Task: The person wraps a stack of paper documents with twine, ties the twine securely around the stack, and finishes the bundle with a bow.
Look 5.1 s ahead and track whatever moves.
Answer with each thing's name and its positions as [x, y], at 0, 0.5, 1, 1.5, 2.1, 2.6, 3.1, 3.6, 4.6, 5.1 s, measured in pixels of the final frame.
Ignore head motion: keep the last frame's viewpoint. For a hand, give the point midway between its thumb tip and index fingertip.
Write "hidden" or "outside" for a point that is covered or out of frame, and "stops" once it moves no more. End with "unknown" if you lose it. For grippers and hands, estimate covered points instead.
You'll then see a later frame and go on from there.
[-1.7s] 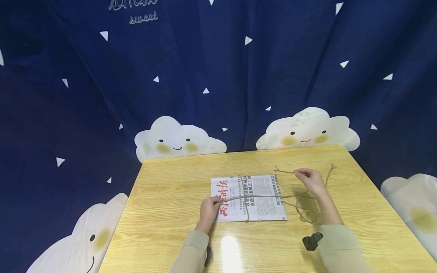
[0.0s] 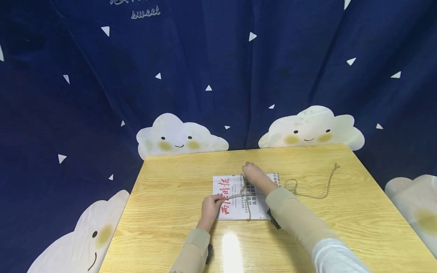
left hand: [226, 198] [226, 198] [226, 198] [226, 198] [226, 198] [226, 198] [226, 198] [227, 199] [236, 199] [254, 220]
right hand: [248, 174] [241, 186] [240, 181] [242, 187] [244, 187] [254, 202] [257, 205] [261, 214] [281, 196] [294, 192]

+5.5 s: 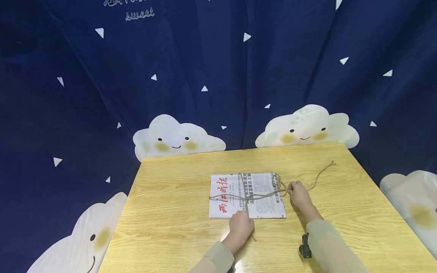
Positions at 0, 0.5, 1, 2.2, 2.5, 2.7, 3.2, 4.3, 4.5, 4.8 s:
brown twine: [254, 199] [254, 196] [254, 196] [254, 197] [253, 197] [249, 198] [244, 199] [245, 193] stops
left hand: [249, 222] [243, 223] [242, 221] [239, 208] [230, 203] [225, 196] [221, 191] [226, 195] [223, 194] [216, 193]
right hand: [290, 191] [291, 190] [288, 189] [274, 183] [277, 195] [276, 201] [269, 209] [262, 185] [265, 184] [270, 183]

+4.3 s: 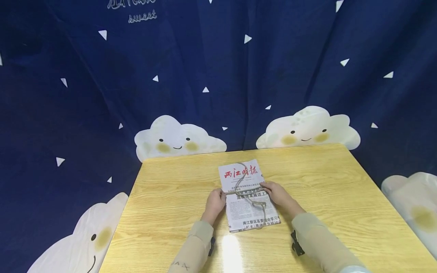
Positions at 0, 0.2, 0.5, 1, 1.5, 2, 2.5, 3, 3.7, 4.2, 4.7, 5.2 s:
left hand: [227, 195] [223, 195] [217, 193] [202, 194] [228, 192] [227, 196] [216, 196] [220, 195] [226, 194] [225, 192] [227, 195] [230, 196]
right hand: [262, 186] [265, 185] [271, 184] [283, 188] [266, 192] [268, 193] [275, 191] [271, 189] [268, 188] [266, 192] [268, 193] [272, 191]

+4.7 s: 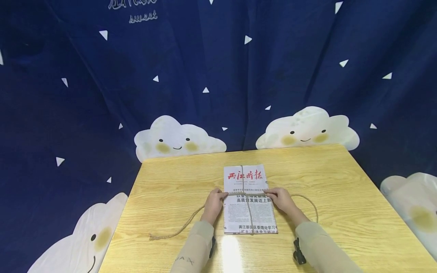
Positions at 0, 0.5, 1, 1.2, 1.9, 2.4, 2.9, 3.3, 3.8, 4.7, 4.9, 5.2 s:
right hand: [268, 193] [272, 191] [277, 194] [279, 192] [296, 189] [296, 191] [304, 181] [317, 182] [281, 170] [263, 179] [264, 193] [260, 196]

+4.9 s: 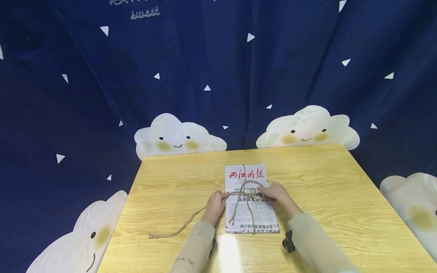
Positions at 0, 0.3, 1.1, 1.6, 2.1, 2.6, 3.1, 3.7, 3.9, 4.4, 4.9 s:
left hand: [230, 195] [230, 195] [229, 195] [218, 196] [193, 194] [213, 181] [229, 181] [236, 184] [239, 190] stops
right hand: [265, 192] [261, 196] [266, 176] [263, 181] [263, 182] [264, 182] [265, 181] [266, 180] [266, 180] [262, 188] [261, 179]

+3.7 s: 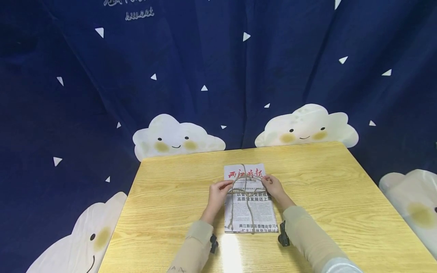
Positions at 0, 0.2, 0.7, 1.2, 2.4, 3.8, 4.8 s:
left hand: [235, 183] [238, 189] [239, 189] [235, 189] [217, 195] [214, 191] [233, 199]
right hand: [264, 179] [265, 179] [261, 187] [260, 178] [279, 182] [294, 186] [268, 195]

